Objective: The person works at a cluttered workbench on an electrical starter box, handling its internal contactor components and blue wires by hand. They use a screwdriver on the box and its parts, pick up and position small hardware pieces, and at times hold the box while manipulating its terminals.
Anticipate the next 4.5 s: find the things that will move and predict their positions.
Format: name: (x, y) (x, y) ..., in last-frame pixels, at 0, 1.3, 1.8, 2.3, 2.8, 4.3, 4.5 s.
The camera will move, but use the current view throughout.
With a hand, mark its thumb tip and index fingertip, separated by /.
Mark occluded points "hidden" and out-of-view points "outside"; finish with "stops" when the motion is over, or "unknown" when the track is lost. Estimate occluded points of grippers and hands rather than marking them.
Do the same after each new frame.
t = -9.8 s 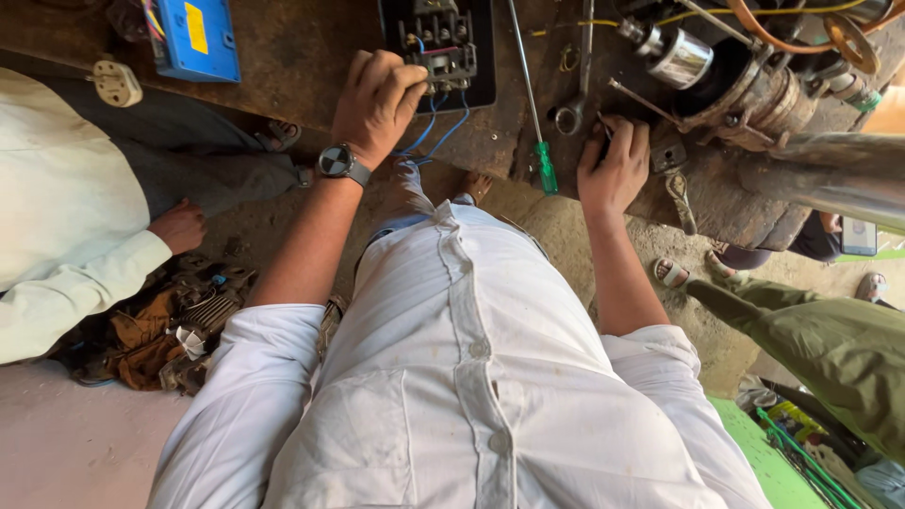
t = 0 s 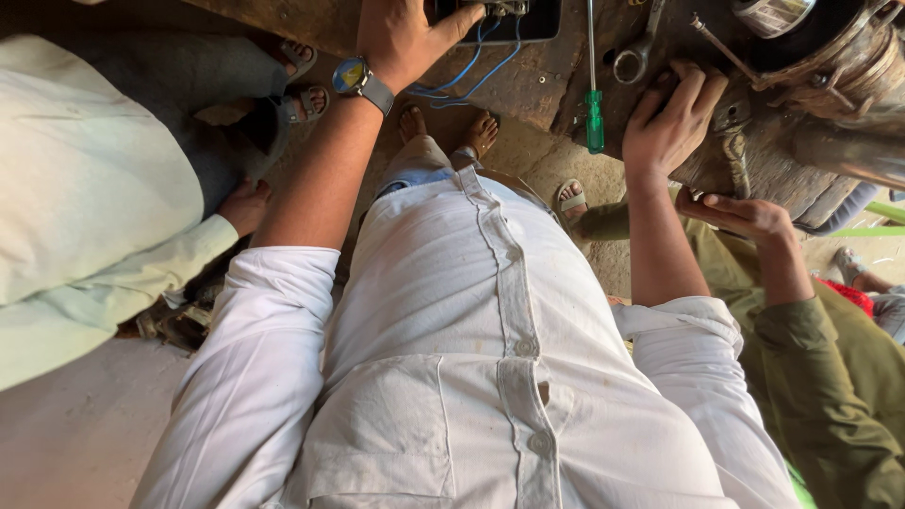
right hand: (668, 73)/(680, 54) (651, 68)/(664, 47) (524, 47)/outside (522, 43)/outside (598, 114)/(626, 53) outside/(863, 36) outside

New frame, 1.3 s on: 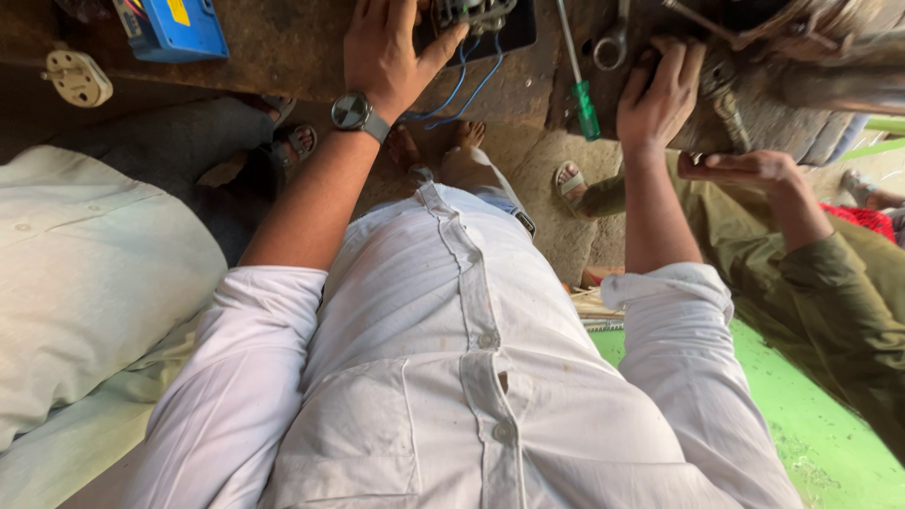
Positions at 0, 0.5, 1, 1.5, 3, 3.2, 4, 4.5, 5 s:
left hand: (466, 22)/outside (483, 21)/outside (488, 24)/outside (486, 32)/outside (451, 43)/outside (451, 42)/outside (440, 45)/(416, 1) (426, 51)/(405, 5) (431, 48)/(406, 7)
right hand: (649, 50)/(659, 28) (527, 56)/outside (526, 53)/outside (607, 103)/(627, 42) outside outside (676, 64)/(633, 99) stops

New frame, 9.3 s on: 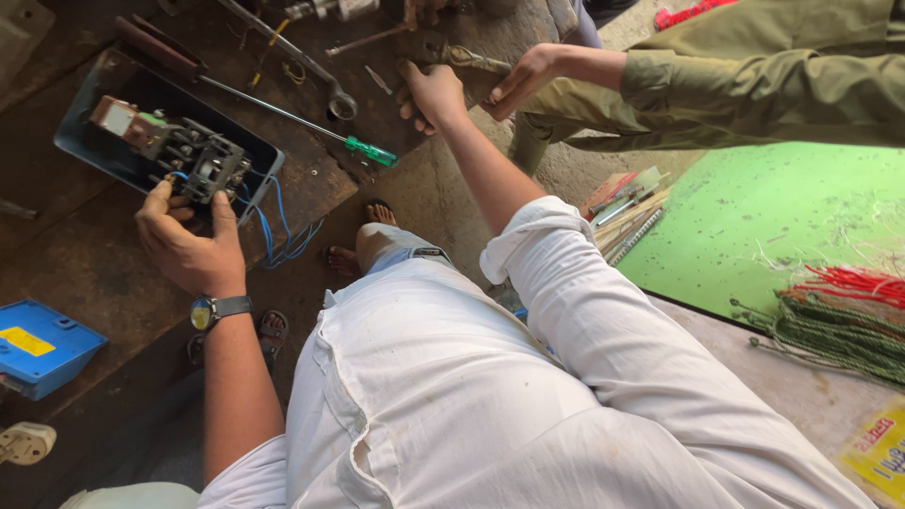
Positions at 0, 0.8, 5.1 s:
left hand: (222, 200)/(174, 187) (232, 179)/(177, 162) (207, 186)/(169, 179)
right hand: (402, 58)/(403, 99) (410, 54)/(410, 80) (383, 63)/(397, 88)

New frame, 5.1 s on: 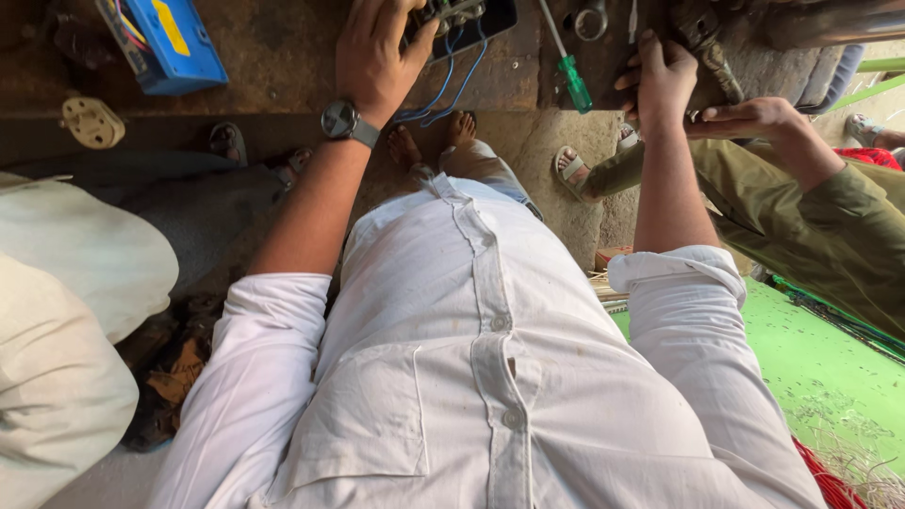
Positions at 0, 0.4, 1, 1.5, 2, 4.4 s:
left hand: (437, 17)/outside (418, 29)/outside (421, 18)/(427, 3) (417, 23)/(426, 9) (420, 24)/(426, 10) (430, 17)/(439, 3)
right hand: (648, 20)/(635, 51) (647, 24)/(633, 57) (645, 14)/(632, 50) (645, 17)/(630, 48) (645, 29)/(632, 61) outside

